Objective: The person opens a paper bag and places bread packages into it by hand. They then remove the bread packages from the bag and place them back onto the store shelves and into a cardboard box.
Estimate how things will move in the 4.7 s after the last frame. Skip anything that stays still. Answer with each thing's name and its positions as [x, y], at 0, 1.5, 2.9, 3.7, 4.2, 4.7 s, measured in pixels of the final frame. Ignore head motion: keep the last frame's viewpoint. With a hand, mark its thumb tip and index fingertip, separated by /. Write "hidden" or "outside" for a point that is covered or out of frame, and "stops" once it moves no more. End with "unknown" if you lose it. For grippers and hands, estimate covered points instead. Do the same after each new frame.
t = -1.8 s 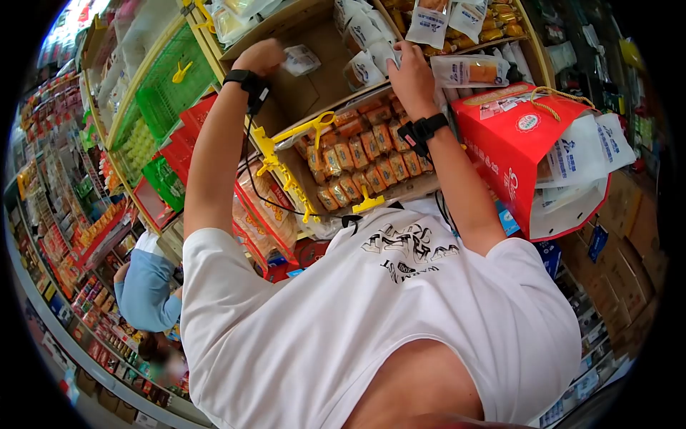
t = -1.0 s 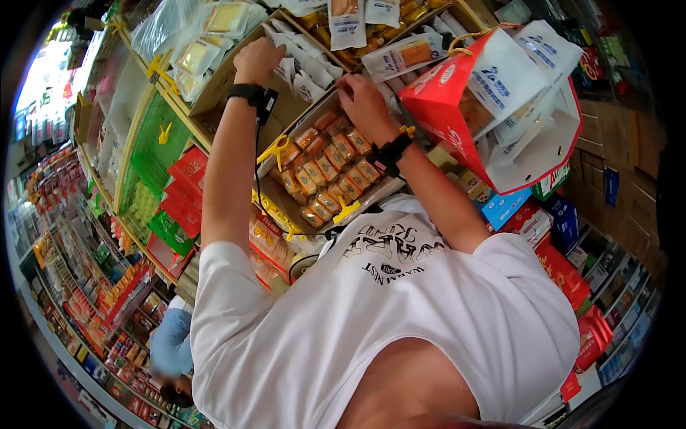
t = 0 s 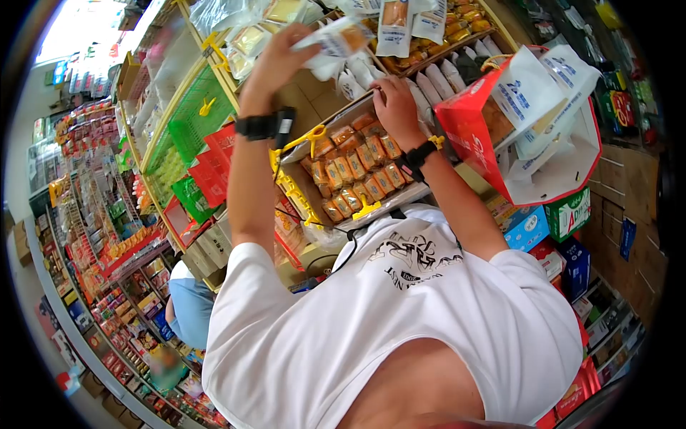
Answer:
white bread packet: [336, 44] [322, 53] hidden hidden hidden hidden
white bread packet: [394, 24] [394, 24] [299, 93] [339, 94] stops
white bread packet: [430, 19] [430, 19] [430, 19] [422, 23] [428, 22] [324, 73]
left hand: [334, 44]/[329, 37] [313, 40]/[328, 46] [311, 112]/[290, 74] [335, 97]/[326, 83] [312, 88]/[298, 74] [337, 78]/[323, 47]
right hand: [380, 92]/[378, 89] [342, 83]/[336, 59] [294, 78]/[283, 66] [395, 37]/[406, 30] [428, 32]/[444, 38] [334, 57]/[327, 46]

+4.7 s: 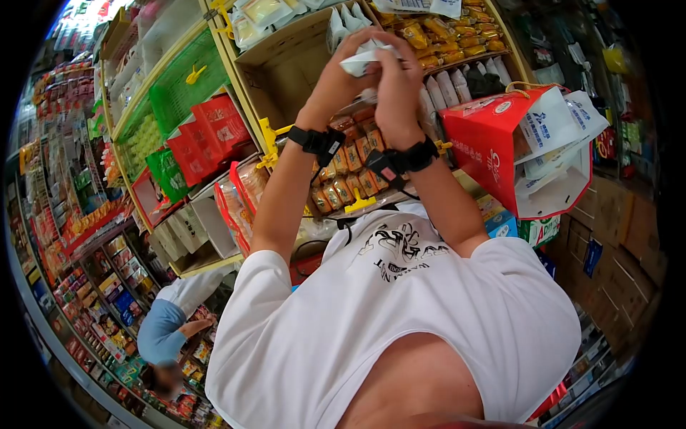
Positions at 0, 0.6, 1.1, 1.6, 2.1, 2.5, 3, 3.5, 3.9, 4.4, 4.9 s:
white bread packet: [364, 59] [319, 63] [336, 58] stops
white bread packet: [446, 6] [446, 6] [446, 6] outside outside [369, 27] [300, 29] [298, 43] [321, 38] stops
left hand: [376, 68]/[372, 33] [319, 51]/[323, 49] [338, 52]/[325, 46] [337, 69]/[337, 75] [332, 66]/[318, 47] [376, 60]/[372, 19] [303, 28]/[287, 7] [305, 45]/[291, 18] [328, 47]/[317, 40] [324, 51]/[327, 50] [321, 57]/[330, 60]
right hand: [388, 47]/[383, 33] [366, 59]/[368, 53] [361, 63]/[366, 64] [447, 9]/[437, 13] [456, 5]/[451, 13] [382, 14]/[377, 17] [315, 67]/[323, 46] [389, 7]/[380, 10] [412, 2]/[400, 8] outside/[406, 1] [410, 17]/[411, 27]

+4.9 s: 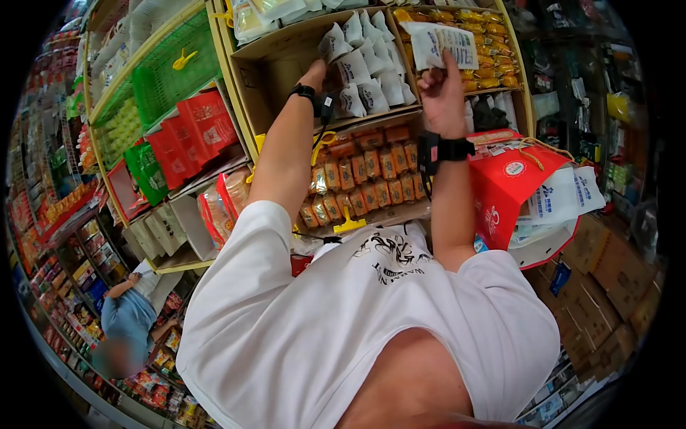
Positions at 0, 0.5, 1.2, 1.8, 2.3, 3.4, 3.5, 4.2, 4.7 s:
white bread packet: [333, 44] [333, 44] [345, 36] hidden hidden hidden hidden hidden hidden
white bread packet: [442, 45] [429, 67] [422, 86] [385, 87] [315, 127] hidden hidden hidden hidden
white bread packet: [551, 197] [551, 197] [551, 197] [551, 197] [551, 197] [551, 197] [551, 197] [515, 208] [455, 222]
white bread packet: hidden hidden hidden hidden [561, 221] [561, 221] [554, 225] [585, 245] [568, 299]
left hand: [327, 60]/[335, 64] [323, 53]/[338, 59] [334, 28]/[347, 41] [355, 89]/[352, 93] [310, 95]/[306, 96] [548, 212]/[560, 179] [566, 242]/[589, 211] [560, 216]/[559, 200] [608, 134]/[631, 74]
right hand: [445, 49]/[443, 61] [434, 69]/[431, 74] [431, 91]/[424, 94] [394, 91]/[387, 99] [434, 137]/[420, 131] [587, 220]/[602, 206] [582, 210]/[602, 197] [604, 240]/[601, 233] [598, 293]/[612, 289]

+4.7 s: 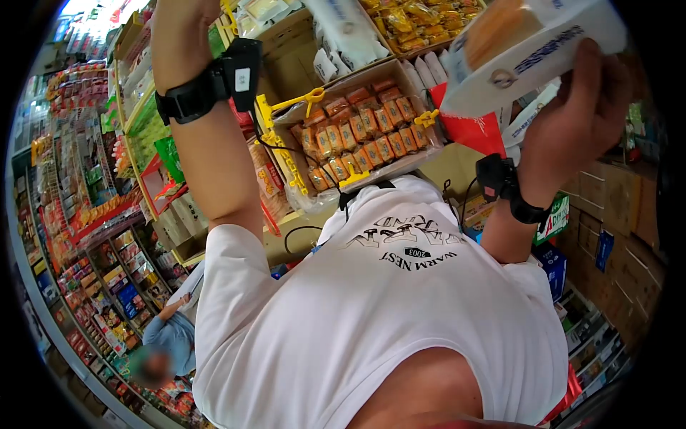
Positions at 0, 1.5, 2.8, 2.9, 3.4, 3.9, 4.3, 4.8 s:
white bread packet: [345, 28] [324, 45] hidden hidden hidden hidden hidden hidden
white bread packet: [525, 51] [367, 53] [306, 32] stops
left hand: outside [325, 39]/[324, 31] [302, 38]/[298, 18] [307, 41]/[300, 20] [304, 35]/[316, 40] [316, 43]/[328, 50] [306, 31]/[318, 39] [304, 31]/[311, 39]
right hand: [574, 49]/[587, 39] [375, 45]/[379, 50] [367, 55]/[365, 52] [368, 56]/[365, 52] [366, 64]/[362, 62] [383, 76]/[378, 73] [406, 93]/[400, 91] [392, 83]/[387, 82]

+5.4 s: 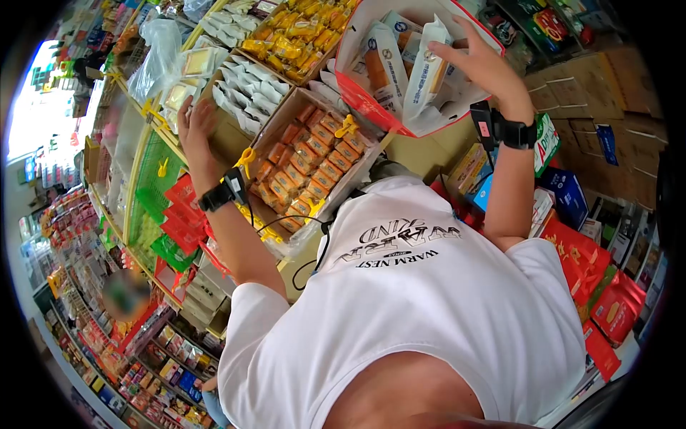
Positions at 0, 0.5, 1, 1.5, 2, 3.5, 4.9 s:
white bread packet: [427, 71] [424, 66] [432, 60] [251, 146] [183, 141] hidden hidden
white bread packet: [385, 66] [385, 66] [385, 66] [385, 66] [385, 66] [370, 51] [217, 130]
left hand: [194, 107]/[191, 97] [177, 221]/[172, 207] [149, 291]/[135, 260] [245, 211]/[225, 181] [179, 134]/[176, 141] [255, 69]/[251, 62] [206, 125]/[208, 130]
right hand: [432, 45]/[452, 10] [423, 45]/[433, 23] [450, 28]/outside [283, 101]/[270, 103] [277, 98]/[274, 105] [367, 53]/[372, 29] [275, 112]/[275, 116]

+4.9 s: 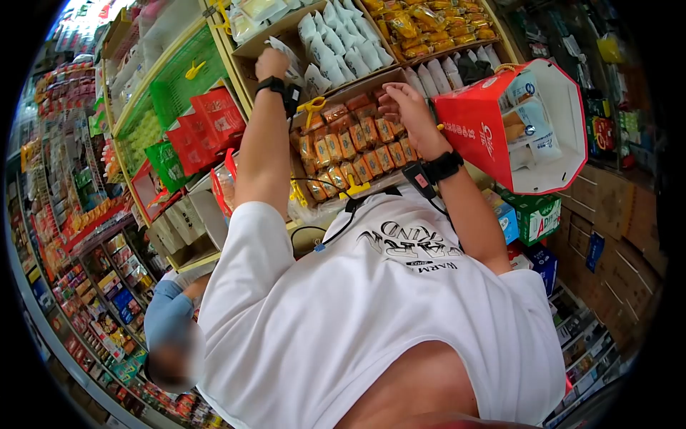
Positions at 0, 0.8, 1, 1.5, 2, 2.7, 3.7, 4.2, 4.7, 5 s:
white and blue bread packet: [525, 123] [525, 123] [517, 128] [519, 134] [490, 97] [264, 41] hidden hidden hidden hidden
white and blue bread packet: hidden hidden hidden hidden hidden [532, 115] [528, 115] [527, 115] [543, 133] [537, 136]
left hand: [280, 49]/[277, 55] [313, 24]/[302, 27] [370, 6]/outside [389, 37]/[388, 26] [402, 52]/[406, 54] [264, 30]/[259, 36] outside [310, 30]/[317, 16] [411, 91]/[424, 65] [457, 83]/[464, 49]
right hand: [390, 84]/[384, 86] [576, 138]/[563, 120] [533, 114]/[537, 97] [528, 137]/[532, 109] [549, 135]/[542, 116] [398, 92]/[393, 93] [544, 120]/[535, 111] [529, 127]/[536, 88] [540, 139]/[539, 119] [538, 168]/[538, 122]

